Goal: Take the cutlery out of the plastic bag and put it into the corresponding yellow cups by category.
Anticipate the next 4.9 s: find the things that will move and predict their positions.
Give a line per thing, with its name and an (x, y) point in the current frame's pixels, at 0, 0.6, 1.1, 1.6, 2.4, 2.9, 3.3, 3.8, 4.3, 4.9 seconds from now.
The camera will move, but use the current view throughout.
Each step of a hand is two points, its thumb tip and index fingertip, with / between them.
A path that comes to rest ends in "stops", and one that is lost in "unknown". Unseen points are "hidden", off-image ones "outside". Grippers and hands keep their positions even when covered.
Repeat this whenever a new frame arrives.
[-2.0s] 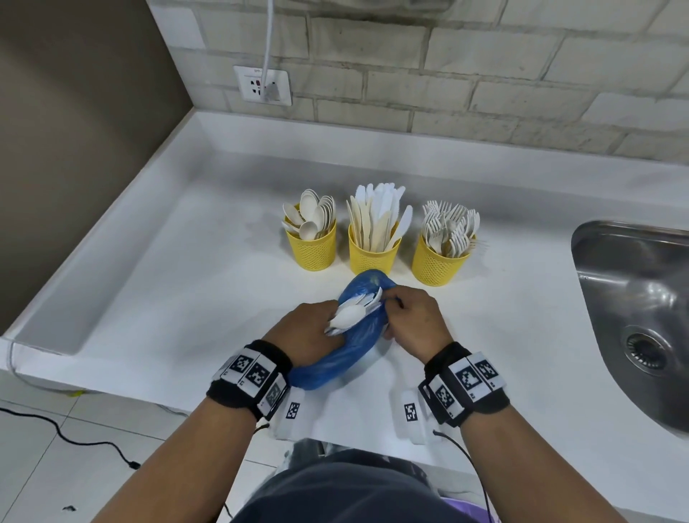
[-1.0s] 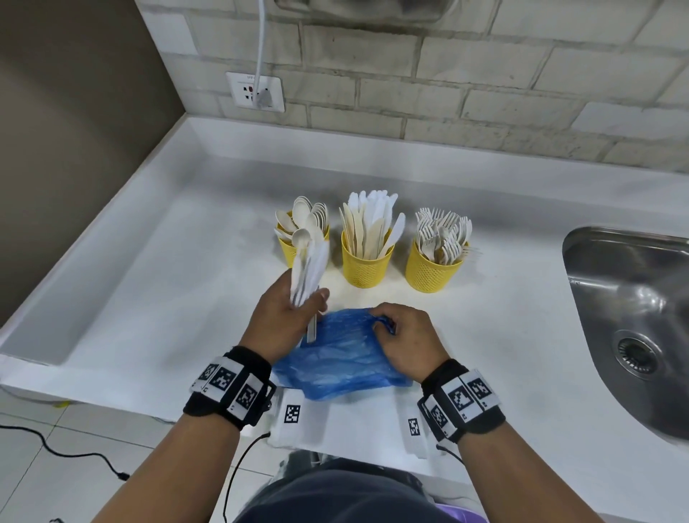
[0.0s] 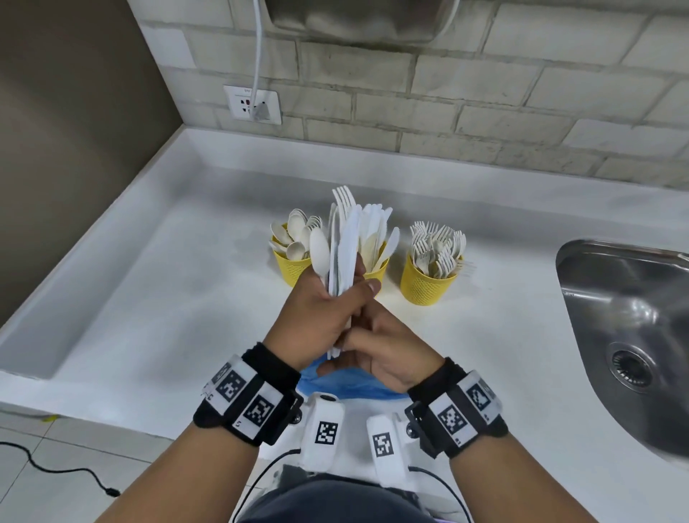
bunch of mixed white plastic cutlery: (340, 264) (351, 254) (343, 259) (315, 260) (339, 272) (336, 276) (344, 276) (370, 276) (404, 282) (424, 286)
bunch of white plastic knives: hidden hidden hidden hidden (378, 260) (477, 245) (417, 274) (431, 270) (591, 238) (531, 239)
left hand: (369, 283)/(361, 283) (382, 285)/(384, 272) (370, 286)/(379, 277) (342, 275)/(355, 257) (364, 288)/(379, 272) (361, 296)/(375, 284) (374, 302)/(383, 288) (399, 302)/(409, 288) (425, 311)/(432, 314) (443, 319)/(442, 325)
right hand: (331, 340)/(317, 277) (348, 309)/(333, 289) (331, 321)/(321, 297) (379, 319)/(361, 296) (388, 243)/(388, 248) (508, 217)/(516, 216) (381, 259)/(382, 285) (420, 244)/(395, 260) (549, 213)/(532, 219) (483, 246)/(475, 251)

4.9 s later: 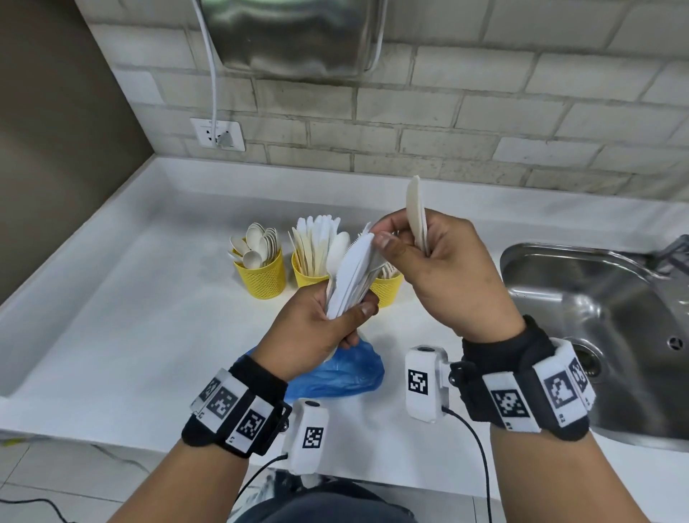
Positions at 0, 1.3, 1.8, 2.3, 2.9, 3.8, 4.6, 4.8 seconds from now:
bunch of mixed white plastic cutlery: (351, 276) (358, 275) (359, 278) (366, 278) (361, 282) (345, 284) (352, 288) (351, 288)
bunch of white plastic knives: (418, 224) (432, 222) (441, 223) (450, 227) (510, 240) (428, 237) (433, 238) (412, 230)
left hand: (368, 304)/(369, 309) (367, 317)/(357, 324) (370, 312)/(358, 319) (374, 310)/(365, 314) (372, 312)/(365, 319) (365, 300)/(366, 306) (373, 303)/(371, 299) (368, 301)/(364, 286)
right hand: (382, 233)/(377, 238) (391, 221)/(398, 230) (401, 218)/(408, 244) (403, 226)/(398, 229) (558, 209)/(513, 220) (381, 251)/(388, 281) (372, 263)/(380, 238) (373, 260)/(375, 231)

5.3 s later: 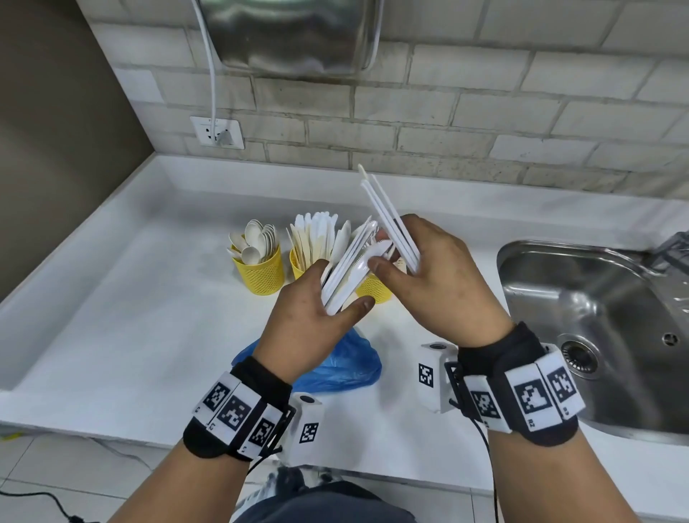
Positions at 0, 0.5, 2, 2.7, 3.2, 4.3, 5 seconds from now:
bunch of mixed white plastic cutlery: (348, 272) (348, 280) (333, 258) (320, 261) (295, 236) (236, 218) (221, 219)
bunch of white plastic knives: (393, 223) (376, 247) (454, 241) (399, 204) (359, 177) (313, 182) (304, 170)
left hand: (370, 296)/(354, 267) (355, 301)/(342, 276) (353, 268)/(349, 287) (329, 288)/(358, 278) (306, 257)/(315, 275) (246, 239)/(263, 242) (224, 254)/(259, 250)
right hand: (375, 256)/(377, 238) (379, 274)/(389, 271) (438, 225)/(422, 245) (360, 220)/(357, 229) (324, 202)/(327, 215) (286, 189)/(272, 207) (250, 199)/(247, 192)

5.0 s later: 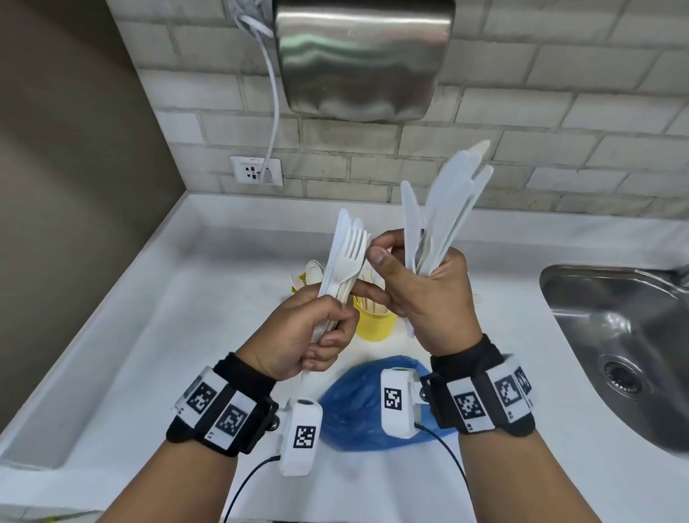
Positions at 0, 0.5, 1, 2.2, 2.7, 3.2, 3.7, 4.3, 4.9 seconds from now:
bunch of mixed white plastic cutlery: (340, 275) (335, 257) (348, 264) (355, 273) (362, 286) (353, 281) (352, 280) (347, 289) (320, 269)
bunch of white plastic knives: (439, 224) (437, 221) (439, 229) (440, 190) (491, 180) (532, 222) (437, 217) (489, 204) (483, 229)
left hand: (351, 312)/(380, 305) (346, 276)/(361, 287) (361, 283)/(369, 304) (355, 300)/(364, 307) (362, 306)/(371, 315) (357, 295)/(361, 303) (356, 294)/(350, 304) (357, 297)/(361, 297) (334, 279)/(353, 280)
right hand: (374, 254)/(373, 248) (381, 242)/(386, 241) (386, 242)/(381, 263) (397, 225)/(390, 230) (428, 193)/(424, 219) (518, 195)/(516, 203) (392, 242)/(392, 244) (433, 209)/(430, 232) (458, 209)/(454, 207)

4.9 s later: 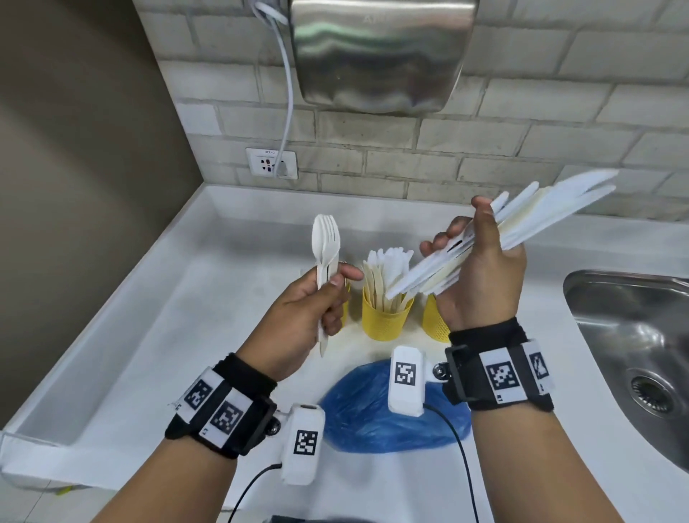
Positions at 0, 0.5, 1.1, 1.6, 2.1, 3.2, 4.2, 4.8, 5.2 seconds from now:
bunch of mixed white plastic cutlery: (325, 264) (335, 251) (344, 249) (335, 248) (313, 283) (329, 255) hidden hidden hidden
bunch of white plastic knives: (501, 229) (397, 224) (400, 228) (459, 223) (416, 219) (456, 250) (387, 246) (436, 247) (431, 251)
white plastic spoon: hidden hidden hidden hidden hidden (328, 252) (346, 272) (316, 247) (333, 277)
white plastic fork: hidden hidden hidden hidden (313, 283) hidden (362, 260) (392, 285) (389, 292)
left hand: (339, 276)/(359, 277) (342, 266)/(361, 270) (347, 262)/(353, 280) (344, 265)/(348, 288) (328, 261)/(333, 280) (334, 272)/(347, 288) (347, 285)/(342, 300) (315, 251)/(323, 226) (322, 276)/(335, 264)
right hand: (474, 207)/(469, 204) (360, 249)/(360, 254) (358, 246)/(367, 274) (424, 214)/(407, 230) (354, 219)/(363, 227) (408, 237)/(411, 262) (366, 258)/(365, 265) (418, 251)/(422, 267) (414, 258)/(418, 277)

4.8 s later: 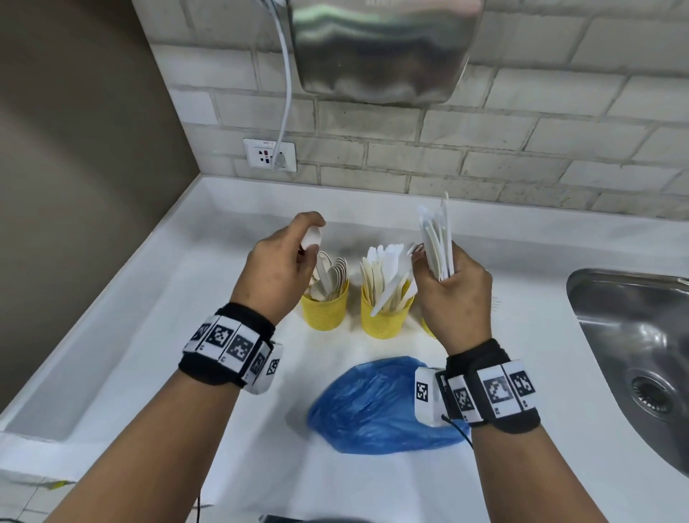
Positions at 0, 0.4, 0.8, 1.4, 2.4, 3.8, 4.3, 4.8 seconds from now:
bunch of white plastic knives: (438, 246) (434, 250) (433, 246) (454, 235) (380, 263) (434, 267) stops
white plastic spoon: (313, 244) (331, 274) hidden hidden hidden hidden hidden hidden
white plastic fork: (392, 285) (389, 292) (384, 282) (358, 298) (363, 298) (501, 287) hidden hidden
left hand: (312, 247)/(321, 222) (320, 273)/(333, 260) (364, 287)/(358, 258) (355, 290)/(353, 301) (360, 289)/(357, 298) (438, 326)/(455, 312) (444, 323)/(452, 312) (429, 313)/(416, 264)
right hand: (419, 249)/(423, 267) (415, 256)/(419, 277) (404, 259)/(408, 276) (414, 229)/(411, 259) (374, 254)/(384, 249) (523, 277)/(506, 266) (489, 305)/(487, 278) (449, 298)/(462, 253)

